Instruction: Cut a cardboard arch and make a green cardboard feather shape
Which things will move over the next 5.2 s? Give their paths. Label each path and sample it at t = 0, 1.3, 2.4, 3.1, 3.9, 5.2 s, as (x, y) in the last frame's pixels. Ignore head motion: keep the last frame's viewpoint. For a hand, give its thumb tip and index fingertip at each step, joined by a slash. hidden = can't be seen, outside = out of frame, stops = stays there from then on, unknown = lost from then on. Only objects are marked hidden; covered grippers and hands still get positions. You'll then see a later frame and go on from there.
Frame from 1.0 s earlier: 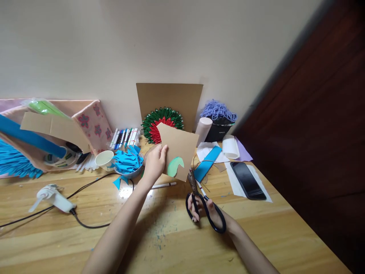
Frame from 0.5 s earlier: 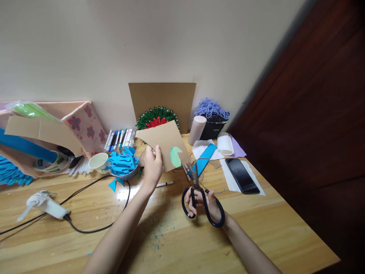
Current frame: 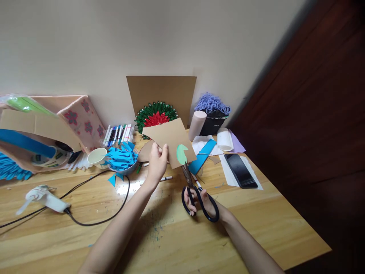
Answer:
black-handled scissors: (193, 189) (192, 196) (192, 195) (190, 193) (191, 193) (195, 193)
brown cardboard sheet with a curved notch: (171, 139) (179, 150) (180, 147) (180, 144) (180, 146) (185, 146)
light green feather shape on cardboard: (181, 154) (181, 167) (185, 163) (188, 161) (187, 163) (196, 164)
left hand: (167, 145)/(165, 148) (173, 151)/(168, 156) (174, 149)/(175, 152) (176, 149)/(173, 155) (175, 151)/(174, 156) (182, 153)/(175, 161)
right hand: (205, 191)/(183, 201) (199, 201)/(192, 208) (204, 199)/(188, 206) (203, 199)/(184, 206) (196, 197)/(186, 204) (202, 197)/(189, 204)

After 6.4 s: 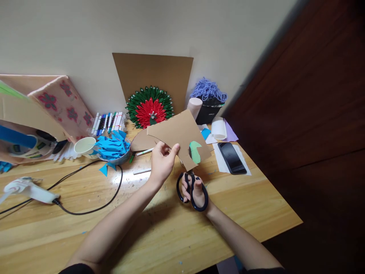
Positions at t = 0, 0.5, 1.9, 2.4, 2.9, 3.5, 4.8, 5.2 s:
black-handled scissors: (190, 177) (192, 177) (194, 175) (188, 175) (206, 161) (191, 171) stops
brown cardboard sheet with a curved notch: (180, 135) (182, 135) (190, 137) (146, 114) (181, 137) (176, 126) (180, 133) (184, 134)
light green feather shape on cardboard: (195, 152) (200, 152) (208, 155) (163, 130) (179, 157) (173, 143) (175, 148) (179, 150)
left hand: (180, 144)/(172, 151) (182, 146)/(178, 151) (195, 153)/(193, 155) (149, 126)/(150, 127) (173, 141)/(175, 141) (175, 145)/(172, 140) (178, 150)/(176, 146) (179, 152)/(177, 149)
right hand: (198, 182)/(183, 188) (203, 183)/(185, 188) (200, 179)/(188, 186) (204, 183)/(181, 190) (192, 161)/(192, 161) (199, 168)/(178, 178) (190, 171)/(184, 183) (199, 173)/(183, 183)

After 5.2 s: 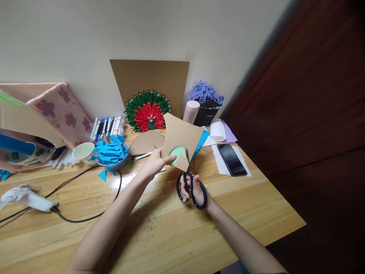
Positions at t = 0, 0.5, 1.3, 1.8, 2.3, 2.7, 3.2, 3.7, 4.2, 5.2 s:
black-handled scissors: (189, 175) (189, 173) (191, 175) (190, 178) (186, 183) (184, 185) (183, 187) (180, 192) (181, 186) (185, 182)
brown cardboard sheet with a curved notch: (182, 137) (183, 134) (185, 136) (181, 138) (180, 144) (179, 147) (178, 152) (177, 161) (185, 159) (181, 159)
light green feather shape on cardboard: (177, 154) (177, 153) (176, 156) (171, 159) (164, 165) (162, 167) (159, 167) (154, 172) (163, 158) (156, 149)
left hand: (177, 156)/(176, 152) (177, 155)/(175, 152) (178, 159)/(176, 155) (171, 146)/(169, 152) (169, 152)/(162, 159) (167, 152)/(158, 158) (165, 154)/(158, 159) (163, 160)/(155, 164) (160, 145)/(157, 153) (158, 149)/(154, 138)
right hand: (198, 176)/(183, 187) (188, 176)/(184, 186) (194, 174)/(187, 185) (197, 179)/(187, 189) (194, 185)/(183, 196) (186, 187)/(184, 197) (183, 188)/(185, 199) (186, 193)/(180, 205) (184, 181)/(179, 195) (186, 180)/(182, 192)

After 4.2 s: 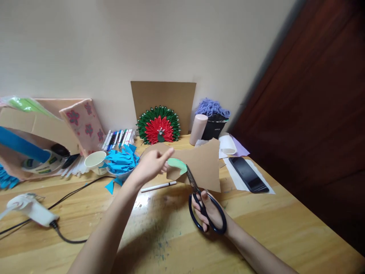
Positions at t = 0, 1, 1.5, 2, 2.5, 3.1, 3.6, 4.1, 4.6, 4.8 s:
black-handled scissors: (198, 196) (202, 192) (205, 187) (213, 182) (202, 191) (200, 195) (201, 196) (202, 195) (204, 192) (204, 192)
light green feather shape on cardboard: (177, 164) (170, 154) (179, 155) (196, 176) (185, 159) stops
left hand: (175, 149)/(170, 159) (173, 154)/(168, 144) (181, 156)/(178, 149) (195, 178)/(196, 178) (186, 162)/(185, 162) (189, 162)/(183, 165) (190, 164)/(183, 166) (191, 164)/(184, 166) stops
right hand: (202, 189)/(196, 209) (204, 188)/(198, 206) (217, 187)/(192, 198) (197, 184)/(199, 190) (210, 187)/(194, 207) (217, 194)/(192, 210) (214, 197)/(194, 210) (208, 198)/(195, 208) (215, 191)/(199, 206) (213, 192)/(199, 207)

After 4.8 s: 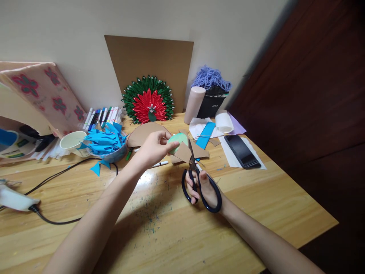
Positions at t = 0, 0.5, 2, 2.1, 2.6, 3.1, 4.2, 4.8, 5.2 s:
black-handled scissors: (195, 172) (195, 173) (203, 161) (199, 166) (192, 175) stops
left hand: (180, 143)/(176, 144) (182, 143)/(178, 145) (184, 137)/(180, 139) (182, 136)/(178, 137) (176, 141)/(176, 144) (176, 142)/(169, 148) (183, 140)/(180, 144) (181, 137)/(178, 143) (179, 135)/(175, 141)
right hand: (204, 172)/(189, 186) (200, 174)/(186, 186) (216, 157)/(190, 174) (214, 163)/(190, 179) (207, 177)/(188, 192) (200, 176)/(187, 191) (204, 178)/(187, 191) (194, 176)/(189, 191) (206, 181)/(184, 192)

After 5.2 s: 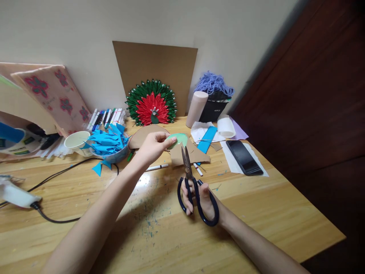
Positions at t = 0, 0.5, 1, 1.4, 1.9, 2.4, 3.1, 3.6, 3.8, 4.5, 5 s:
black-handled scissors: (192, 182) (213, 162) (202, 165) (188, 183) (187, 184) (187, 184) (187, 184) (191, 178) (197, 169) (189, 182) (189, 184)
light green feather shape on cardboard: (179, 139) (182, 146) (177, 158) (168, 155) (169, 156) (169, 156) (169, 157) (169, 156) (176, 161) (166, 151) (166, 151)
left hand: (181, 138)/(176, 144) (187, 145)/(182, 146) (183, 159)/(180, 161) (174, 152)/(173, 160) (174, 154)/(173, 162) (175, 154)/(174, 160) (175, 155)/(174, 163) (174, 153)/(175, 162) (178, 155)/(179, 164) (172, 149)/(170, 157) (171, 149)/(168, 157)
right hand: (206, 186)/(184, 196) (197, 160)/(195, 164) (194, 160)/(187, 169) (196, 172)/(175, 195) (193, 178)/(174, 198) (193, 178)/(174, 197) (188, 181)/(179, 197) (193, 174)/(183, 187) (199, 164)/(186, 176) (200, 183)/(188, 198) (201, 184)/(188, 199)

